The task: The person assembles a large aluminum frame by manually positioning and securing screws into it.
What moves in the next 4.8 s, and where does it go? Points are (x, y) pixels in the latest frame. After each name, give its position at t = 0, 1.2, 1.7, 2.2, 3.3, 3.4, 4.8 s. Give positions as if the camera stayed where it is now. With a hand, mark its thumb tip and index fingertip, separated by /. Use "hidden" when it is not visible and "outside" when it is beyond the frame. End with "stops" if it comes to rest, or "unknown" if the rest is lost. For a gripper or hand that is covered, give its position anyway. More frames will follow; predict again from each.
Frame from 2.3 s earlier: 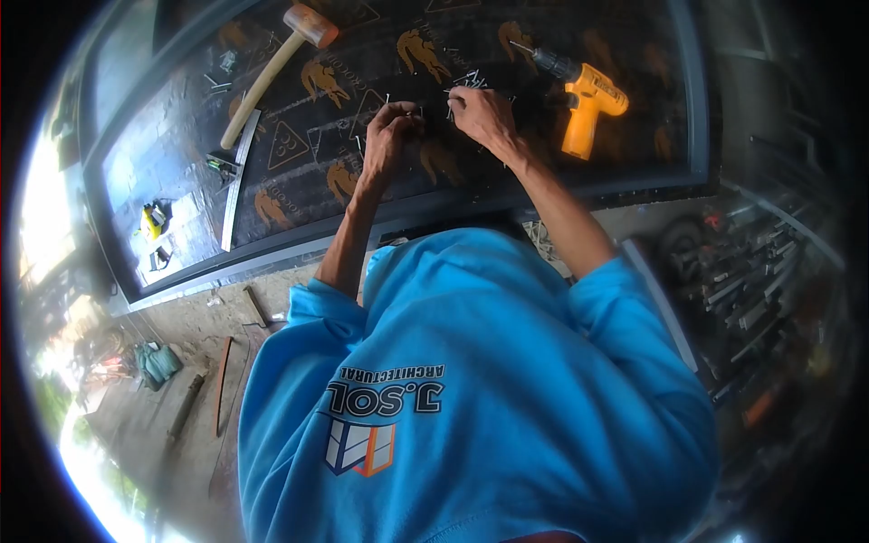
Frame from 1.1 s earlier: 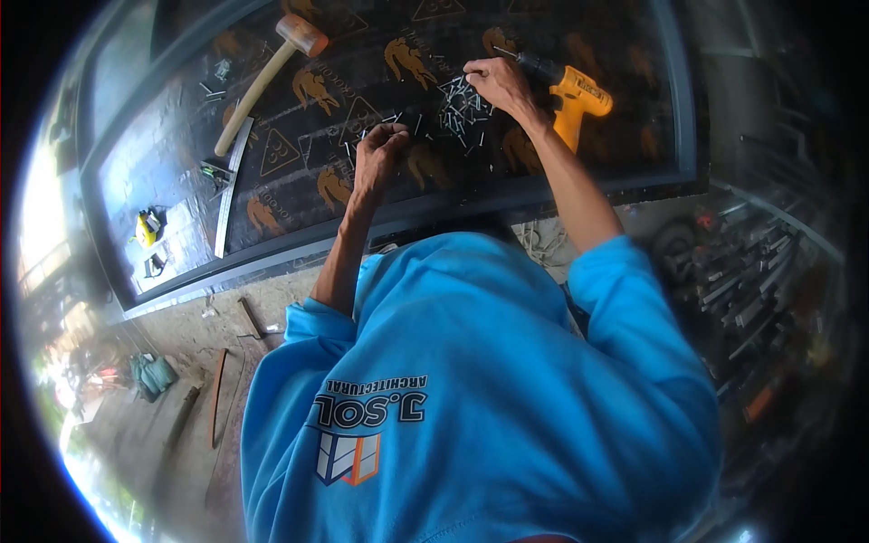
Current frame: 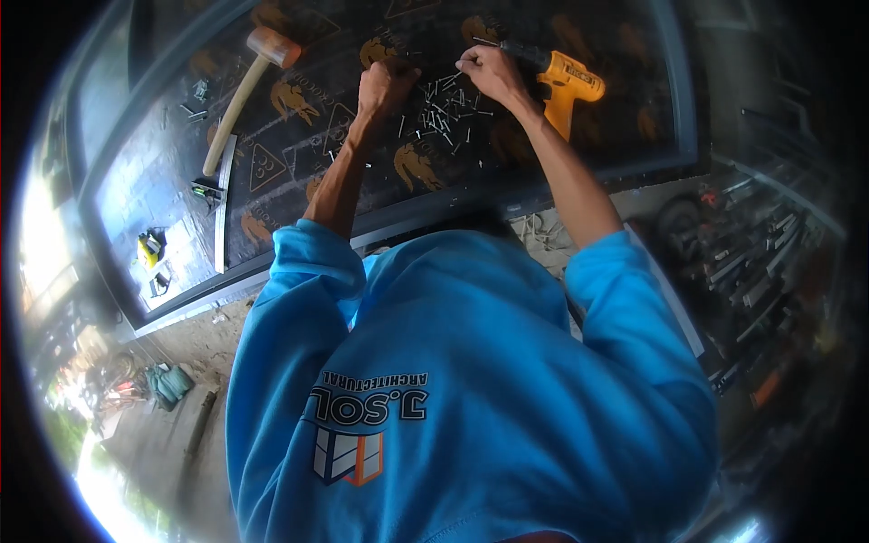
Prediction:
left hand: (418, 72)/(412, 67) (411, 169)/(411, 156) (383, 166)/(383, 153) (384, 160)/(406, 173) (367, 163)/(381, 169) (342, 159)/(355, 167) (390, 143)/(404, 159)
right hand: (460, 60)/(465, 59) (478, 149)/(474, 149) (474, 168)/(467, 163) (399, 192)/(392, 165) (459, 148)/(459, 138) (471, 137)/(472, 128) (459, 83)/(464, 79)

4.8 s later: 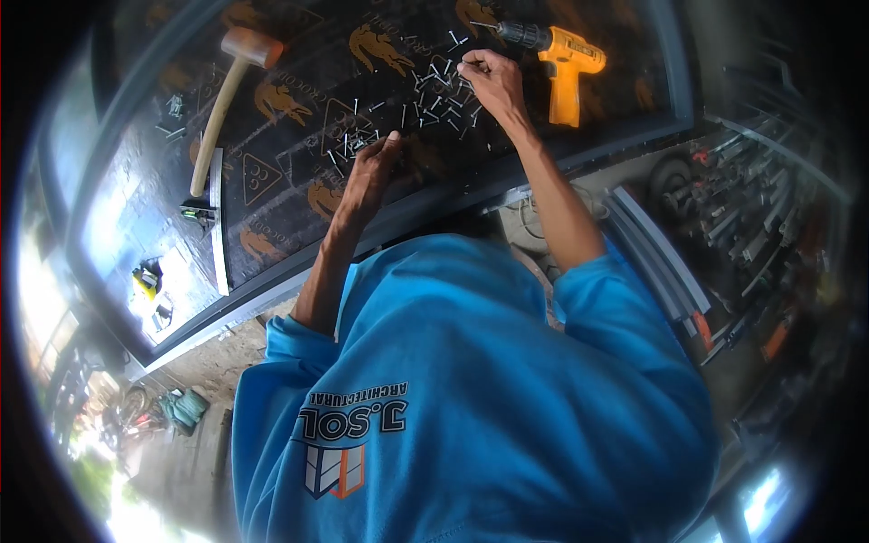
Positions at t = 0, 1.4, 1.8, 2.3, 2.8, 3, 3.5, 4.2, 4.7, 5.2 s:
handful of silver screws: hidden hidden hidden hidden (364, 181) (368, 178) (398, 147) (398, 142) (398, 139) (338, 159)
left hand: (398, 136)/(413, 151) (397, 146)/(411, 162) (395, 155)/(418, 165) (304, 169)/(327, 167) (364, 166)/(381, 162) (372, 163)/(390, 159) (370, 117)/(413, 118) (378, 157)/(393, 152) (364, 112)/(414, 112) (326, 135)/(342, 122)
right hand: (460, 65)/(464, 61) (442, 80)/(431, 70) (447, 172)/(451, 153) (484, 107)/(486, 95) (470, 88)/(467, 76) (469, 100)/(464, 83) (439, 134)/(438, 102) (464, 91)/(464, 74) (461, 123)/(452, 106) (494, 133)/(510, 89)

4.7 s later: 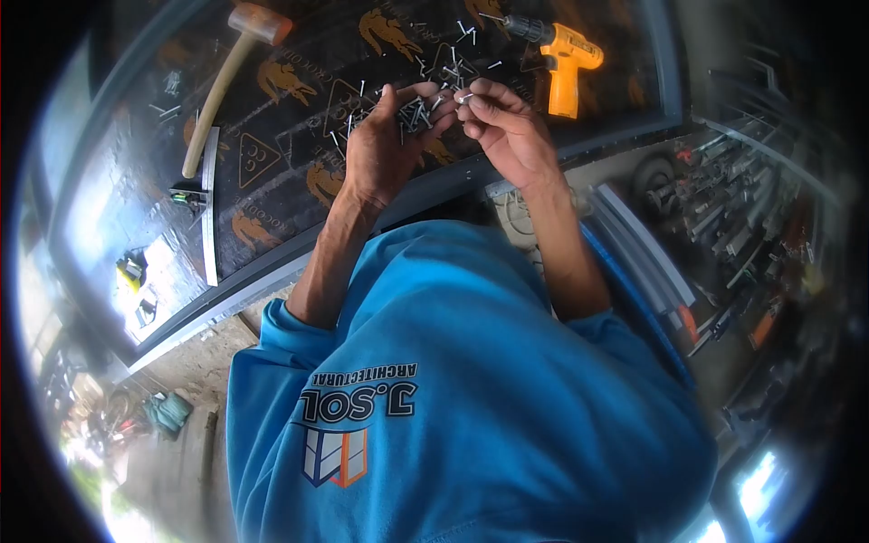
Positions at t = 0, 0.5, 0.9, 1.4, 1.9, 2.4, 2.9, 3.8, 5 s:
handful of silver screws: (414, 115) (349, 134) hidden hidden hidden hidden hidden (368, 148) (384, 164)
left hand: (382, 87)/(432, 90) (340, 108)/(354, 99) (151, 155)/(148, 143) (351, 100)/(349, 114) (462, 90)/(462, 86) (441, 79)/(441, 75) (438, 60)/(431, 66) (389, 131)/(395, 117) (375, 131)/(398, 144)
right hand: (479, 103)/(471, 86) (496, 122)/(513, 80) (477, 120)/(485, 83) (491, 99)/(481, 88) (502, 110)/(500, 101) (470, 104)/(469, 97) (507, 103)/(503, 97) (467, 96)/(464, 93) (431, 114)/(432, 108)

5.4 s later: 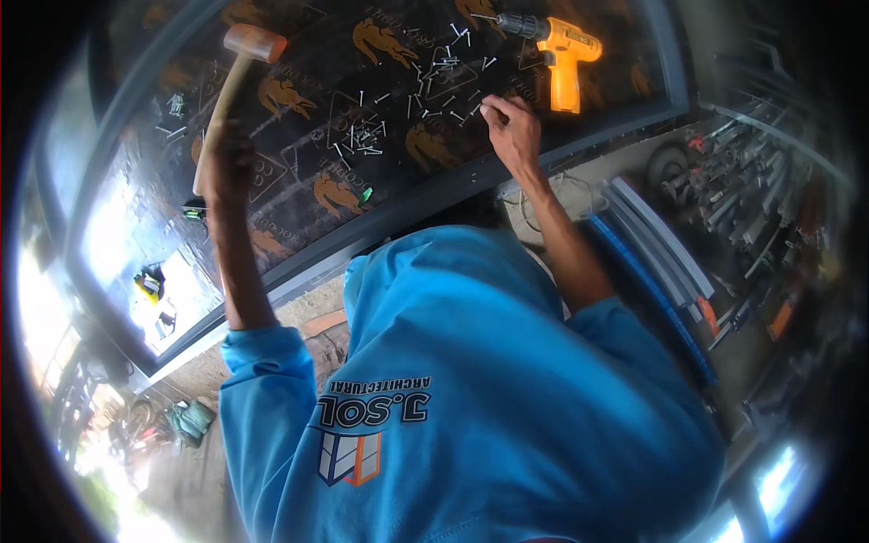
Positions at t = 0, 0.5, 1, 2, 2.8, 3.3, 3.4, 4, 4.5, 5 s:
bunch of mixed screws: (445, 84) (445, 84) (445, 84) (445, 84) (445, 84) (445, 84) (445, 84) (445, 84) (423, 87) (389, 107)
handful of silver screws: (306, 146) (225, 125) (170, 115) (177, 113) stops
left hand: (218, 119)/(232, 122) (162, 152)/(164, 137) (164, 129)/(171, 123) (171, 121)/(170, 107) (167, 183)/(167, 174) (154, 158)/(155, 148) (154, 181)/(151, 174) (160, 179)/(156, 181) (280, 151)/(261, 130) (390, 149)/(359, 95)
right hand: (486, 110)/(487, 100) (474, 130)/(493, 90) (473, 124)/(485, 88) (474, 123)/(488, 87) (476, 126)/(489, 84) (478, 128)/(488, 84) (470, 126)/(479, 84) (496, 62)/(493, 32) (437, 79)/(421, 53) (410, 119)/(403, 80)

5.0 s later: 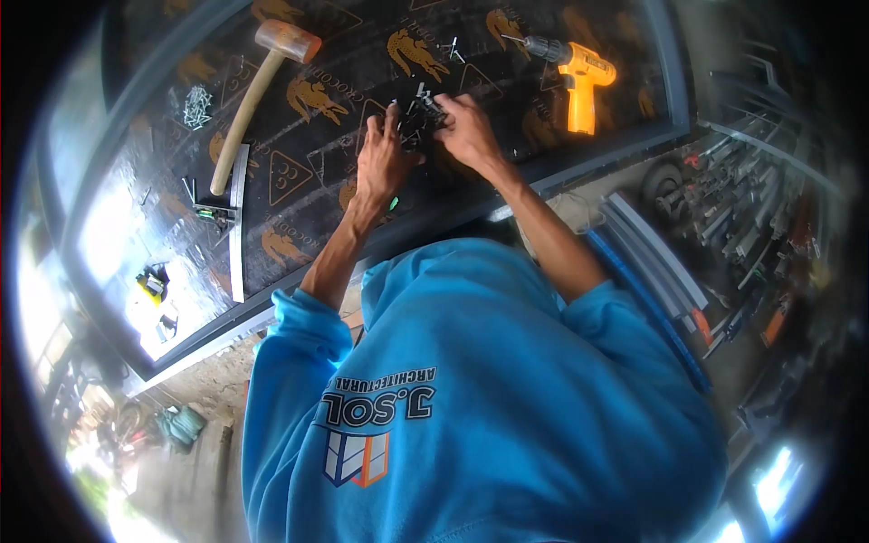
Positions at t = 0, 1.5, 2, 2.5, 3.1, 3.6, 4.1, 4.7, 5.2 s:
bunch of mixed screws: (420, 119) (416, 121) (420, 130) (406, 117) (481, 137) (470, 167) (466, 157) (456, 91) (535, 132)
left hand: (420, 161)/(393, 105) (412, 147)/(397, 97) (397, 165)/(395, 97) (419, 125)/(400, 95) (407, 157)/(368, 124) (403, 156)/(402, 141) (426, 139)/(425, 127) (415, 135)/(418, 123) (373, 121)/(382, 116)
right hand: (439, 132)/(435, 94) (435, 125)/(417, 88) (444, 155)/(456, 102) (417, 111)/(413, 94) (477, 102)/(468, 117) (466, 130)/(460, 151) (460, 133)/(447, 137) (449, 88)/(451, 76) (541, 111)/(528, 115)

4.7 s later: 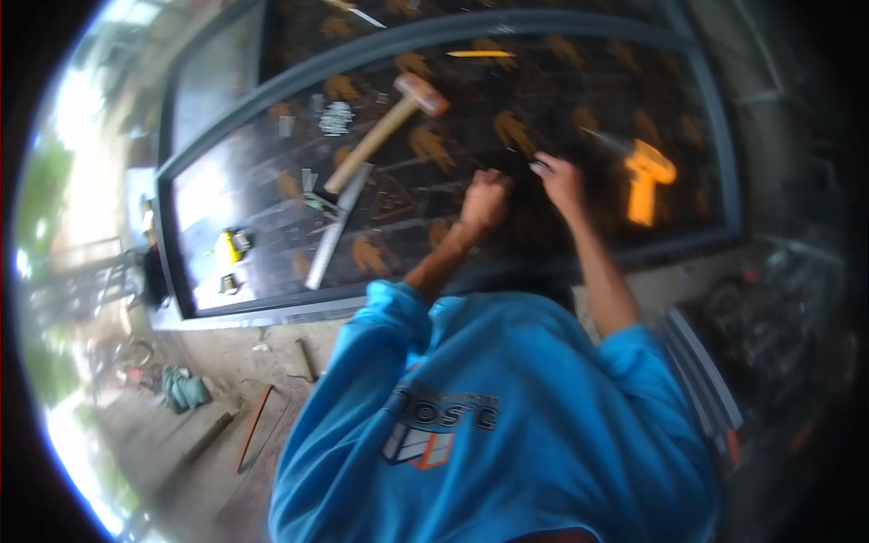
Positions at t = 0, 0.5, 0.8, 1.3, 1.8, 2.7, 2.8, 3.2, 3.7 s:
bunch of mixed screws: (542, 168) (596, 206) (589, 204) (578, 201) (568, 198) (528, 248) (547, 262) (545, 266) hidden
left hand: (504, 198)/(508, 189) (475, 173)/(483, 171) (470, 168)/(473, 174) (444, 168)/(444, 182) (446, 199)/(436, 196) (423, 212)/(433, 218) (418, 224)/(423, 230) (424, 240)/(422, 234) (517, 363)/(509, 361)
right hand: (537, 165)/(540, 156) (603, 191)/(593, 193) (581, 179)/(582, 179) (606, 190)/(607, 196) (560, 181)/(556, 190) (508, 233)/(507, 240) (543, 239)/(534, 248) (539, 238)/(533, 251) (477, 353)/(479, 363)

